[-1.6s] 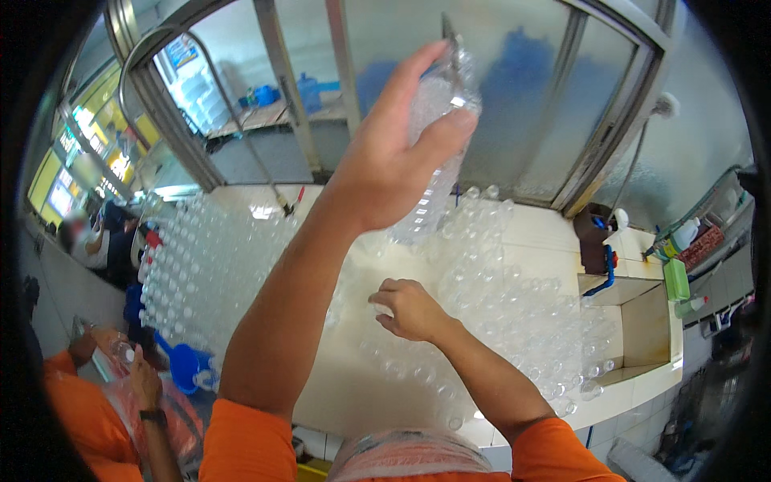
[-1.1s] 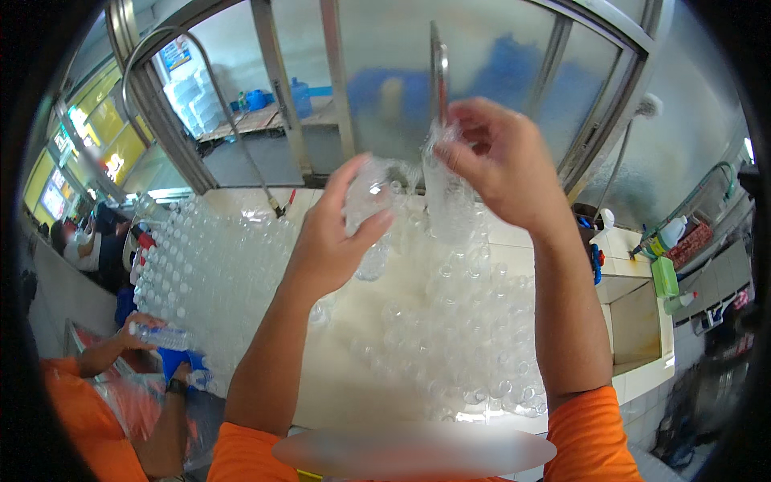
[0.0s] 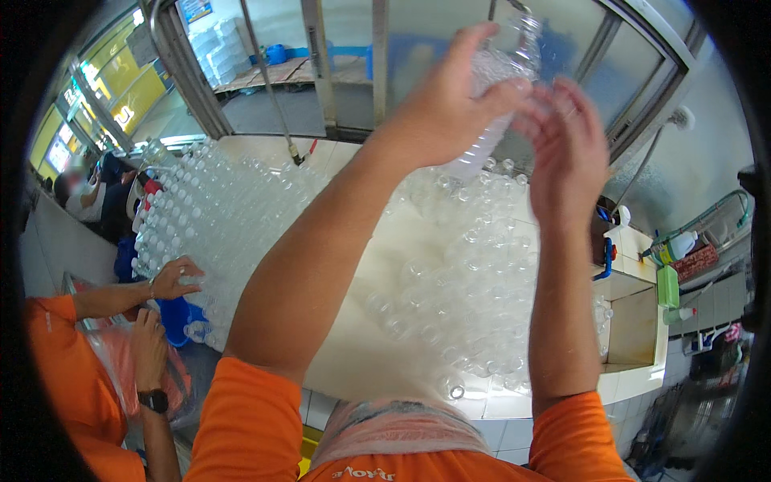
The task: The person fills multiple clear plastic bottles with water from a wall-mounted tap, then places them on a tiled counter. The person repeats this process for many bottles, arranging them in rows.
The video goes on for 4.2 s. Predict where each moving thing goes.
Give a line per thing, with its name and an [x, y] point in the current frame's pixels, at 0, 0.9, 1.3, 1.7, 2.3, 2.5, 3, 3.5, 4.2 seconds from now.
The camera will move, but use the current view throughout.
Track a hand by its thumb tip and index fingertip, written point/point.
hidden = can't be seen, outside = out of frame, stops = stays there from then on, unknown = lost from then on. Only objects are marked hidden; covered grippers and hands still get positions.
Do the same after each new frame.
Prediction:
clear plastic bottle: [494, 102] [392, 192] hidden hidden hidden hidden hidden hidden hidden
clear plastic bottle: hidden [495, 144] [486, 133] [484, 117] [492, 107] [493, 103] [388, 214] hidden hidden
clear plastic bottle: hidden hidden hidden hidden [474, 241] [521, 166] [502, 132] [493, 132] [502, 105]
left hand: [525, 94]/[493, 26] [400, 193]/[386, 151] [350, 274]/[348, 244] [501, 118]/[471, 59] [522, 88]/[499, 20] [523, 107]/[497, 35] [396, 235]/[390, 200] [430, 132]/[408, 92] [520, 84]/[498, 22]
right hand: [561, 103]/[547, 85] [504, 83]/[516, 65] [505, 74]/[520, 49] [529, 55]/[545, 38] [466, 248]/[467, 228] [526, 148]/[534, 131] [493, 78]/[512, 69] [502, 59]/[510, 54] [444, 262]/[430, 234]

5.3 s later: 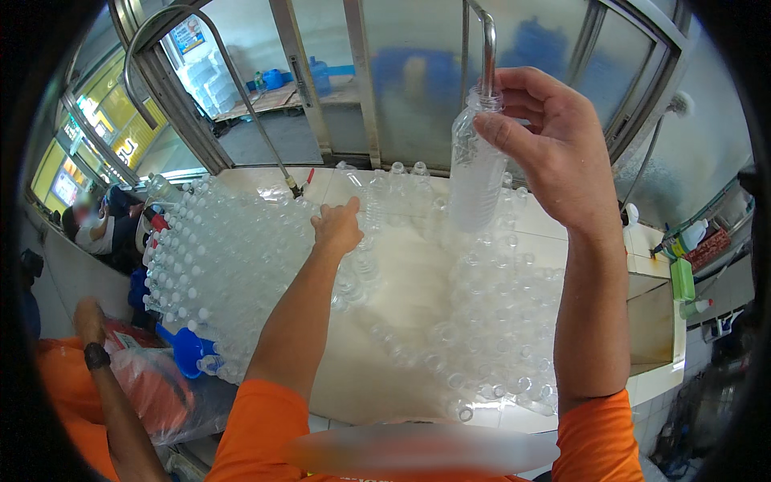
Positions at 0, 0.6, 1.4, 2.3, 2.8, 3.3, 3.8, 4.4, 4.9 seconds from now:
clear plastic bottle: [355, 193] [329, 160] [329, 160] [340, 179] [342, 183] [341, 162] [425, 158] [468, 125] [472, 115]
clear plastic bottle: [477, 163] [479, 108] [480, 118] [333, 191] hidden hidden hidden hidden hidden
clear plastic bottle: hidden hidden hidden [463, 146] [461, 132] [464, 111] [464, 205] [413, 248] [368, 240]
left hand: [361, 236]/[355, 211] [496, 135]/[464, 50] [498, 154]/[481, 65] [351, 209]/[346, 182] [349, 154]/[335, 158] [345, 160]/[338, 132] [433, 188]/[424, 119] [489, 121]/[455, 52] [489, 106]/[466, 49]
right hand: [477, 117]/[484, 89] [551, 83]/[514, 58] [451, 147]/[484, 113] [460, 161]/[479, 77] [454, 142]/[529, 61] [450, 143]/[511, 56] [453, 235]/[465, 176] [406, 267]/[415, 233] [379, 254]/[373, 226]

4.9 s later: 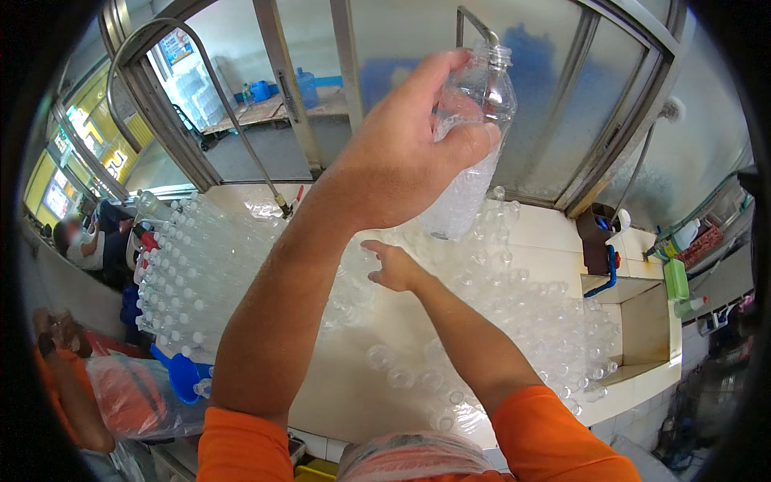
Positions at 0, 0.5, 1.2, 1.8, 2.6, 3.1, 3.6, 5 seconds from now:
clear plastic bottle: [472, 145] [472, 150] [404, 236] [388, 280] hidden hidden hidden hidden
clear plastic bottle: hidden hidden [477, 193] [473, 193] [464, 161] [415, 223] hidden hidden
clear plastic bottle: hidden hidden hidden hidden [441, 335] [486, 204] [469, 195] [436, 208]
left hand: [490, 134]/[464, 68] [511, 124]/[467, 61] [425, 235]/[406, 191] [397, 264]/[385, 231] [502, 131]/[455, 54] [431, 221]/[404, 160] [378, 318]/[378, 289] [457, 209]/[426, 134]
right hand: [372, 274]/[365, 245] [446, 212]/[448, 194] [472, 132]/[489, 107] [473, 129]/[494, 85] [453, 341]/[439, 318] [480, 160]/[494, 131] [470, 139]/[484, 109] [491, 191]/[496, 157]

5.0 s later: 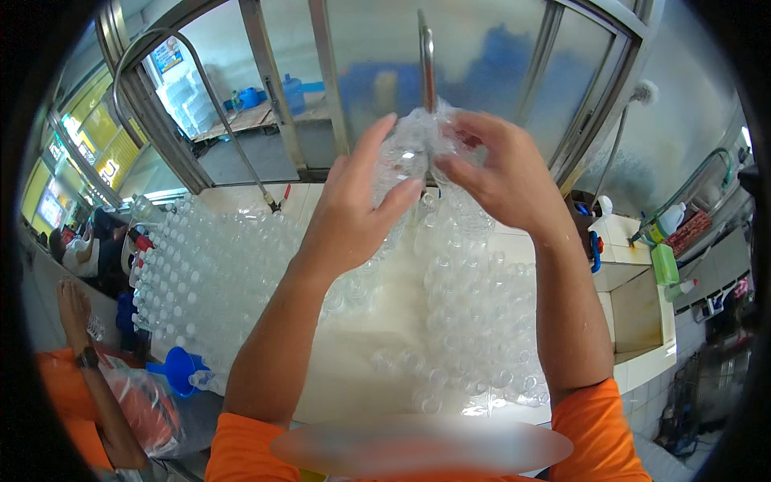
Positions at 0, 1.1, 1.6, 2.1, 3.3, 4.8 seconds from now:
clear plastic bottle: [464, 181] [418, 158] [418, 136] [347, 208] hidden hidden
clear plastic bottle: hidden hidden [409, 295] [434, 171] [417, 151] hidden
left hand: [415, 174]/[388, 114] [439, 133]/[414, 72] [446, 112]/[412, 48] [362, 207]/[334, 153] [439, 108]/[408, 59] [301, 343]/[297, 314]
right hand: [445, 157]/[451, 130] [497, 135]/[485, 113] [407, 313]/[399, 275] [427, 143]/[449, 104] [432, 325]/[419, 291] [426, 107]/[433, 90]

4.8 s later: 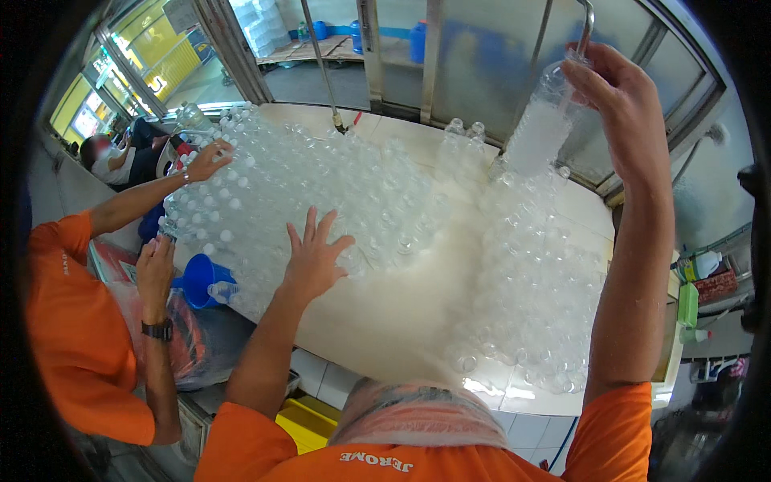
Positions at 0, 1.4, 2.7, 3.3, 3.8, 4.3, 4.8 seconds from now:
clear plastic bottle: [542, 120] [526, 104] hidden hidden hidden hidden hidden
clear plastic bottle: hidden [565, 126] [549, 96] [550, 75] [376, 299] hidden hidden
clear plastic bottle: hidden hidden hidden [598, 105] [563, 123] [554, 121] [557, 88]
left hand: [345, 272]/[349, 239] [525, 121]/[514, 58] [528, 120]/[489, 44] [565, 92]/[537, 35] [383, 314]/[371, 274] [292, 308]/[282, 280] [485, 114]/[446, 41]
right hand: [569, 63]/[568, 53] [554, 108]/[567, 91] [568, 44]/[575, 43] [598, 108]/[613, 62] [580, 98]/[594, 57] [573, 90]/[592, 52] [563, 42]/[580, 22]

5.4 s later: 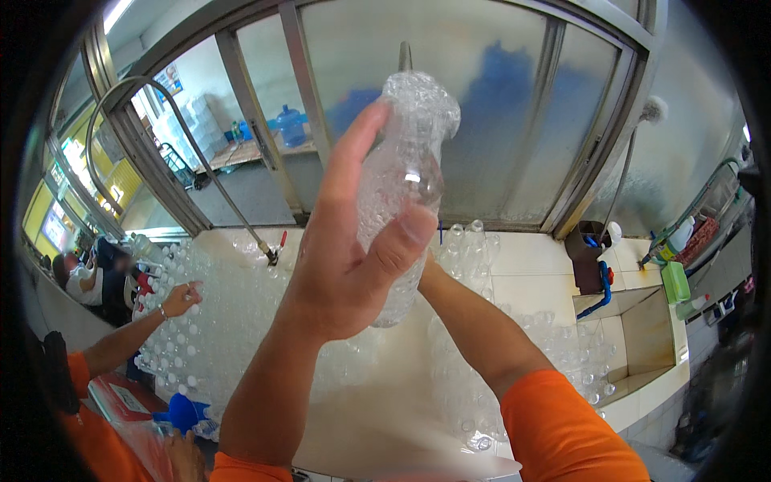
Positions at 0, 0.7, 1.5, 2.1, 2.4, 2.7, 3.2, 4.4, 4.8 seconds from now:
clear plastic bottle: [404, 205] [358, 393] hidden hidden hidden hidden hidden hidden hidden
clear plastic bottle: hidden [417, 254] [413, 178] [403, 193] [391, 249] [363, 379] hidden hidden hidden
clear plastic bottle: hidden [377, 290] hidden hidden [455, 266] [419, 268] [391, 262] [394, 241] [377, 361]
clear plastic bottle: hidden [357, 270] [357, 270] [357, 270] [357, 270] [357, 270] [357, 270] [451, 241] [383, 312]
left hand: [426, 216]/[377, 107] [369, 407]/[352, 369] [431, 220]/[384, 123] [426, 218]/[391, 115] [400, 281]/[368, 201] [372, 390]/[358, 354] [364, 371]/[354, 329] [408, 269]/[372, 187] [385, 376]/[372, 345]
right hand: [392, 248]/[387, 242] [402, 190]/[422, 144] [465, 129]/[463, 112] [415, 214]/[423, 194] [430, 222]/[448, 187] [399, 201]/[433, 170] [386, 169]/[418, 152] [434, 229]/[458, 184] [380, 207]/[428, 158]

